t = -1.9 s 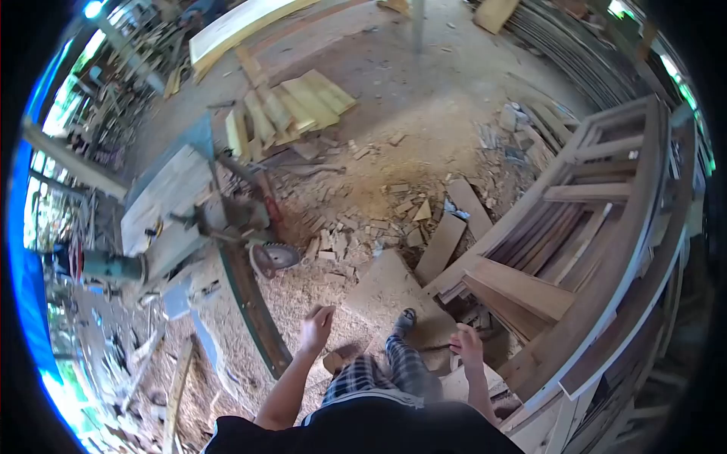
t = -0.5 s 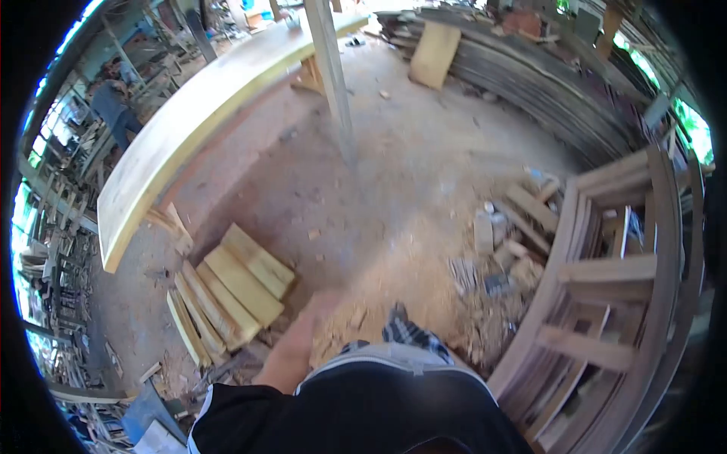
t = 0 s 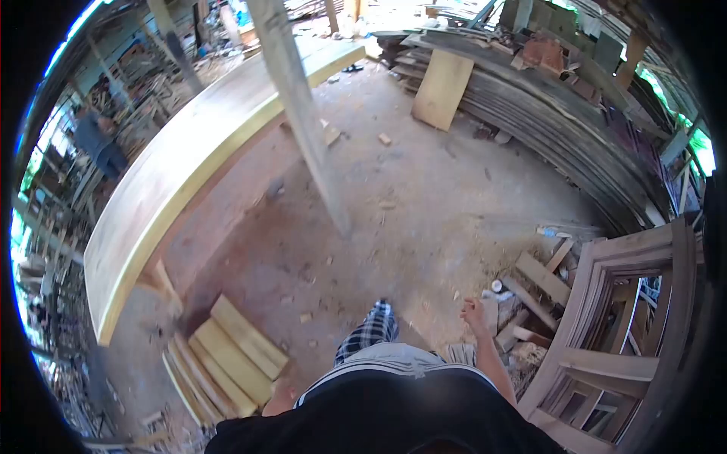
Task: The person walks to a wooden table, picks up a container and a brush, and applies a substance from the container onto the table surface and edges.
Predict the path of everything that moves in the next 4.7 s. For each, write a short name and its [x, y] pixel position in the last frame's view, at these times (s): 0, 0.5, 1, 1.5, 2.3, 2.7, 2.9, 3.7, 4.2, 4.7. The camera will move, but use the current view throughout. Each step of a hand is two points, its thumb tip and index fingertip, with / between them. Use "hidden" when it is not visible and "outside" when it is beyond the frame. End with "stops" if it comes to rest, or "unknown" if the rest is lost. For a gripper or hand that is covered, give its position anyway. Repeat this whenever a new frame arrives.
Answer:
white plastic container: [277, 52] [277, 52] [277, 52] [277, 52] [275, 52] [275, 52] [275, 54] [354, 66] [390, 60] [430, 55]
wooden-handled paintbrush: hidden hidden hidden [277, 36] hidden hidden hidden [358, 48] [396, 38] [438, 40]
left hand: [285, 374]/[287, 373] [386, 154]/[389, 150] [348, 161]/[347, 165] [315, 125]/[314, 129] [348, 112]/[349, 119] [341, 95]/[341, 102] [320, 76]/[317, 88] [358, 58]/[349, 72] [389, 47]/[378, 56] [432, 42]/[416, 51]
right hand: [462, 307]/[462, 303] [466, 311]/[467, 312] [448, 136]/[450, 141] [351, 82]/[348, 85] [269, 55]/[267, 53] [272, 53]/[272, 54] [280, 51]/[279, 52] [369, 46]/[363, 49] [401, 38]/[397, 38] [439, 39]/[436, 39]

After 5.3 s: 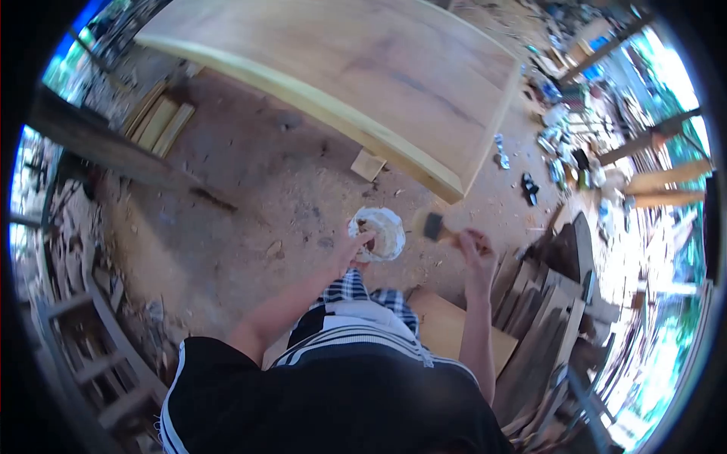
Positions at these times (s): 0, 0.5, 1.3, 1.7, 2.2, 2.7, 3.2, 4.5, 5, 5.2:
white plastic container: [376, 234] [373, 210] [492, 235] [540, 230] [550, 180] [555, 166] [564, 155] [558, 99] [543, 78] [543, 74]
wooden-handled paintbrush: [445, 232] [442, 158] [480, 170] [490, 129] [482, 152] [512, 82] [507, 102] [532, 64] [487, 23] [518, 42]
left hand: [374, 233]/[359, 218] [365, 212]/[360, 216] [496, 247]/[480, 242] [545, 237]/[531, 234] [558, 186]/[544, 190] [563, 170]/[548, 172] [569, 157]/[557, 162] [562, 102]/[556, 114] [550, 86]/[536, 86] [550, 79]/[538, 83]
right hand: [463, 235]/[463, 231] [445, 153]/[438, 149] [472, 162]/[465, 161] [480, 119]/[478, 120] [491, 141]/[486, 146] [502, 79]/[501, 83] [505, 90]/[505, 96] [530, 58]/[531, 62] [485, 20]/[482, 21] [513, 37]/[512, 39]

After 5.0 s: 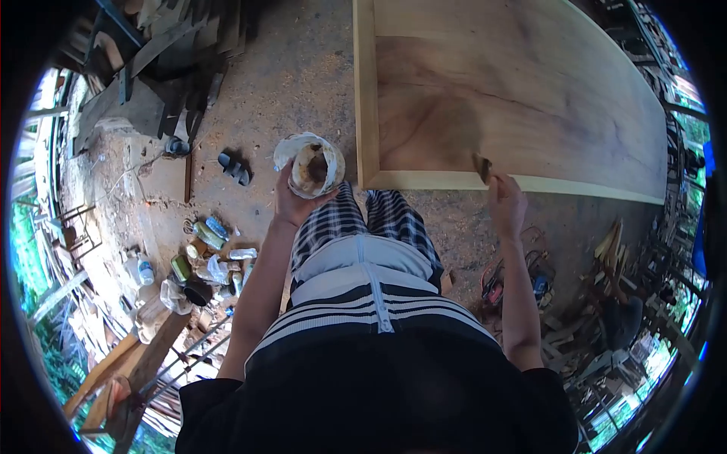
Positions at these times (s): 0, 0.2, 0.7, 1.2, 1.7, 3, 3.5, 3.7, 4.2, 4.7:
white plastic container: [310, 165] [312, 174] [336, 199] [352, 226] [399, 265] [434, 218] [435, 213] [436, 217] [438, 221] [442, 223]
wooden-handled paintbrush: [486, 171] [412, 174] [521, 178] [473, 161] [444, 177] [481, 33] [494, 15] [539, 17] outside [476, 21]
left hand: [287, 161]/[313, 154] [293, 175]/[312, 165] [325, 208]/[334, 193] [342, 239]/[350, 218] [392, 278]/[397, 256] [424, 237]/[427, 213] [426, 231]/[426, 210] [426, 233]/[428, 216] [431, 237]/[428, 220] [436, 240]/[435, 219]
right hand: [490, 179]/[493, 173] [428, 185]/[425, 178] [520, 180]/[519, 175] [488, 158]/[482, 155] [454, 171]/[449, 164] [485, 41]/[481, 35] [504, 14]/[500, 16] [532, 10]/[533, 12] outside [483, 25]/[479, 19]

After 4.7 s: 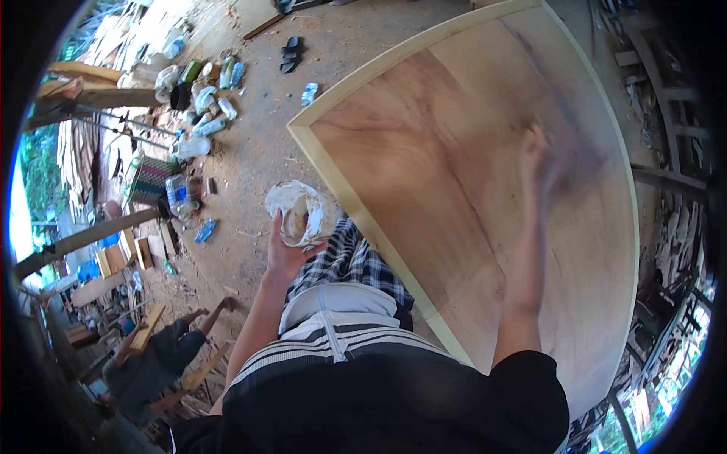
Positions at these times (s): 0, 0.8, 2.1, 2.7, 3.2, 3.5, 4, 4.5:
white plastic container: [300, 213] [279, 241] [324, 270] [309, 291] [297, 290] [294, 283] [302, 276] [321, 282]
wooden-handled paintbrush: [530, 127] [389, 259] [313, 282] [321, 200] [345, 233] [355, 252] [376, 290] [382, 278]
left hand: [276, 213]/[303, 207] [259, 243]/[284, 235] [318, 274]/[299, 251] [301, 295]/[295, 286] [287, 293]/[287, 285] [284, 287]/[284, 279] [291, 278]/[292, 268] [306, 284]/[318, 273]
right hand: [532, 136]/[535, 129] [391, 253]/[385, 247] [316, 290]/[314, 278] [301, 201]/[307, 196] [349, 241]/[353, 237] [310, 196]/[314, 193] [370, 288]/[380, 284] [394, 291]/[384, 283]

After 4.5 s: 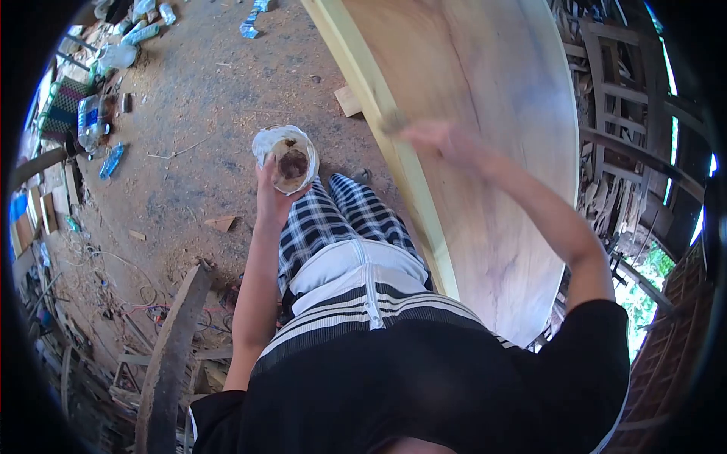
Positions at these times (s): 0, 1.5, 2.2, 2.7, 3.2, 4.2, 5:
white plastic container: [286, 158] [414, 109] [429, 61] [459, 57] [439, 53] [449, 40] [441, 37]
wooden-handled paintbrush: [400, 128] [515, 177] [545, 197] [537, 66] [555, 148] [550, 95] [542, 73]
left hand: [269, 157]/[280, 151] [426, 120]/[380, 90] [439, 62]/[411, 48] [471, 58]/[443, 46] [449, 49]/[422, 43] [445, 26]/[440, 31] [441, 26]/[434, 32]
right hand: [416, 145]/[402, 136] [522, 176]/[520, 179] [549, 185]/[544, 186] [546, 73]/[539, 70] [556, 141]/[554, 144] [565, 89]/[564, 95] [554, 80]/[549, 80]

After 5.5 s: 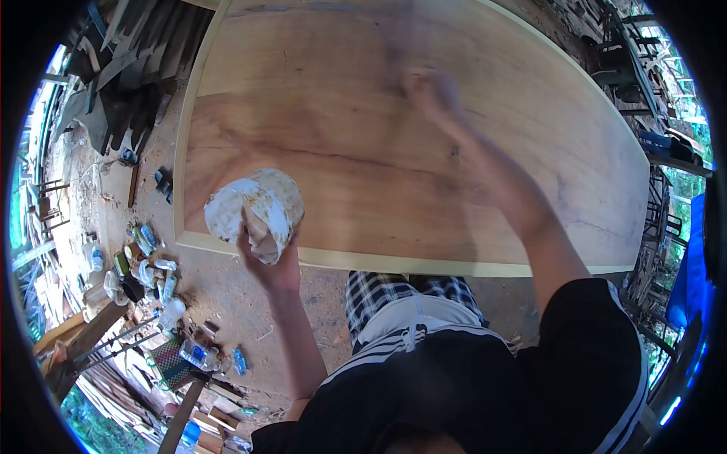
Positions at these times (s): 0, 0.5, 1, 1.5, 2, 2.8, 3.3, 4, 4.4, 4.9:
white plastic container: [256, 212] [307, 269] [359, 295] [367, 312] [354, 317] [331, 348] [336, 352] [364, 350] [396, 341] [428, 345]
wooden-handled paintbrush: [409, 82] [463, 156] [499, 207] [470, 223] [451, 262] [364, 272] [308, 259] [356, 288] [420, 285] [481, 279]
left hand: [238, 229]/[247, 207] [293, 288]/[300, 259] [349, 312]/[355, 286] [360, 327]/[363, 305] [350, 331]/[355, 312] [330, 360]/[331, 342] [335, 363]/[335, 348] [362, 362]/[360, 345] [394, 355]/[392, 335] [426, 357]/[424, 338]
right hand: [411, 80]/[412, 83] [478, 149]/[471, 149] [502, 208]/[499, 204] [486, 219]/[479, 216] [458, 258]/[451, 257] [352, 276]/[354, 267] [329, 271]/[330, 267] [370, 285]/[369, 281] [486, 289]/[486, 284] [493, 284]/[490, 283]

